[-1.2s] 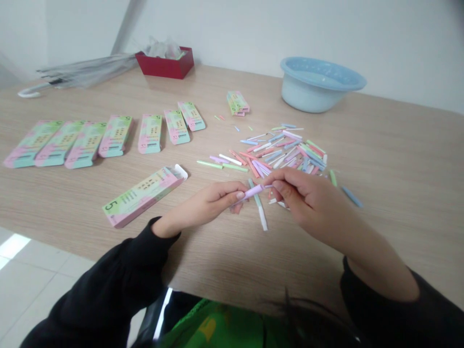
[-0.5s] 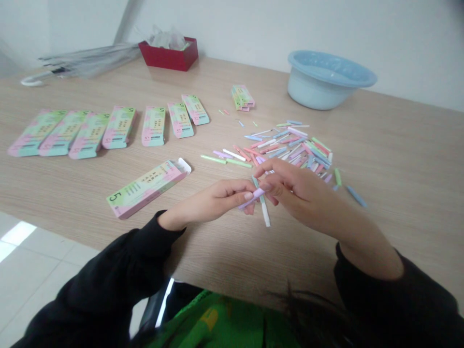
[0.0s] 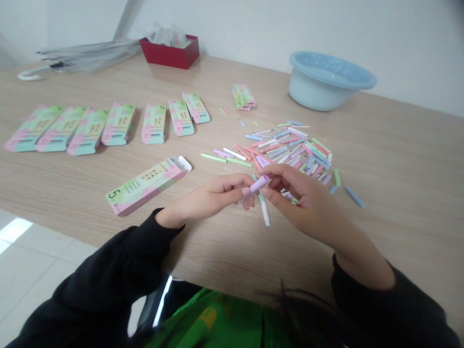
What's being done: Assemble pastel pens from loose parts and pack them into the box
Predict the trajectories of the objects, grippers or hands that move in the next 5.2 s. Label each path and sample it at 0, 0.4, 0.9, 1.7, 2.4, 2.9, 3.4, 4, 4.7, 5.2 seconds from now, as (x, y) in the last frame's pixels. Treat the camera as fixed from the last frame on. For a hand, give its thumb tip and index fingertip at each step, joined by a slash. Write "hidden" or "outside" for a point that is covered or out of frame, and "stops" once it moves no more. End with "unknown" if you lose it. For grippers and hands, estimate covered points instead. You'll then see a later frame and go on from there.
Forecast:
purple pen barrel: (257, 186) (260, 187) (243, 187) (209, 170) (214, 173) stops
left hand: (253, 192)/(255, 205) (255, 193)/(261, 198) (242, 180)/(239, 187) (204, 168)/(203, 173) (272, 216)/(270, 218) (272, 215)/(269, 215) (274, 211)/(268, 213) (269, 210)/(274, 212) (279, 205)/(271, 211) (274, 206)/(264, 229)
right hand: (263, 191)/(257, 180) (267, 186)/(262, 184) (259, 195)/(252, 193) (285, 185)/(285, 197) unknown

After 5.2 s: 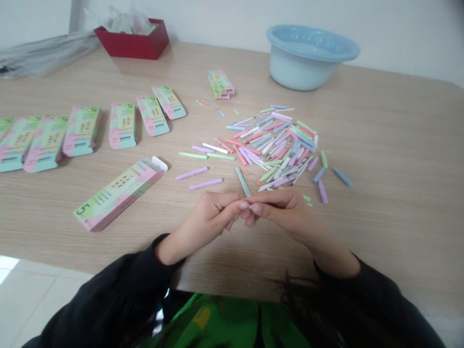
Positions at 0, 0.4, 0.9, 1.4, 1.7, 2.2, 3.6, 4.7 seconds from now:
purple pen barrel: hidden hidden hidden hidden (306, 149) (251, 181) (243, 184) (231, 187)
small purple pen clip: (248, 201) (245, 200) (334, 182) (339, 190) (343, 189) (330, 192) (260, 175) hidden
left hand: (251, 202)/(244, 227) (255, 195)/(243, 223) (287, 169)/(274, 180) (294, 160)/(284, 160) (304, 155)/(291, 163) (274, 194)/(264, 190) (241, 188)/(241, 204) (241, 189)/(240, 182)
right hand: (249, 209)/(238, 207) (246, 205)/(240, 218) (338, 186)/(331, 184) (347, 196)/(336, 191) (350, 194)/(341, 190) (342, 199)/(335, 196) (267, 181)/(240, 175) (248, 180)/(243, 177)

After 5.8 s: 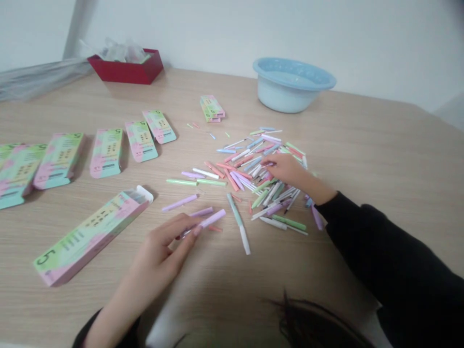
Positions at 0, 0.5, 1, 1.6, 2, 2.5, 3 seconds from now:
purple pen barrel: (205, 223) (199, 222) (197, 220) (201, 218) (221, 232) (219, 225) (192, 233)
white pen cap: (273, 222) (273, 222) (273, 222) (273, 222) (271, 256) (268, 228) (263, 224)
white pen refill: (292, 228) (292, 228) (292, 228) (292, 228) (290, 260) (298, 230) (296, 228)
left hand: (201, 228)/(207, 231) (196, 225)/(206, 213) (193, 225)/(198, 219) (197, 226)/(201, 222) (215, 245)/(219, 237) (215, 240)/(217, 238) (196, 243)/(194, 241)
right hand: (267, 166)/(260, 166) (263, 184)/(256, 187) (260, 182)/(253, 186) (274, 204)/(268, 209) (280, 288)/(269, 292) (281, 249)/(274, 254) (273, 242)/(266, 233)

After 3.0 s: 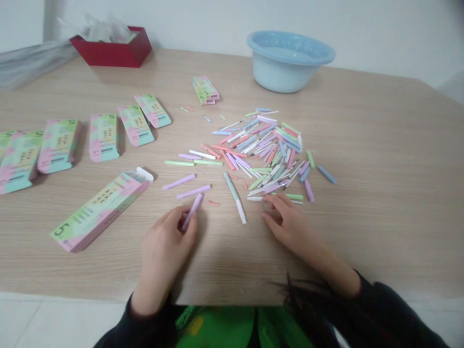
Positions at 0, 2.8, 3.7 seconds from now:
small blue pen clip: (208, 119) (256, 89) (227, 101)
left hand: (195, 215)/(193, 215) (204, 94)/(213, 115) (179, 115)/(196, 149)
right hand: (265, 213)/(260, 206) (251, 102)/(252, 99) (213, 122)/(210, 132)

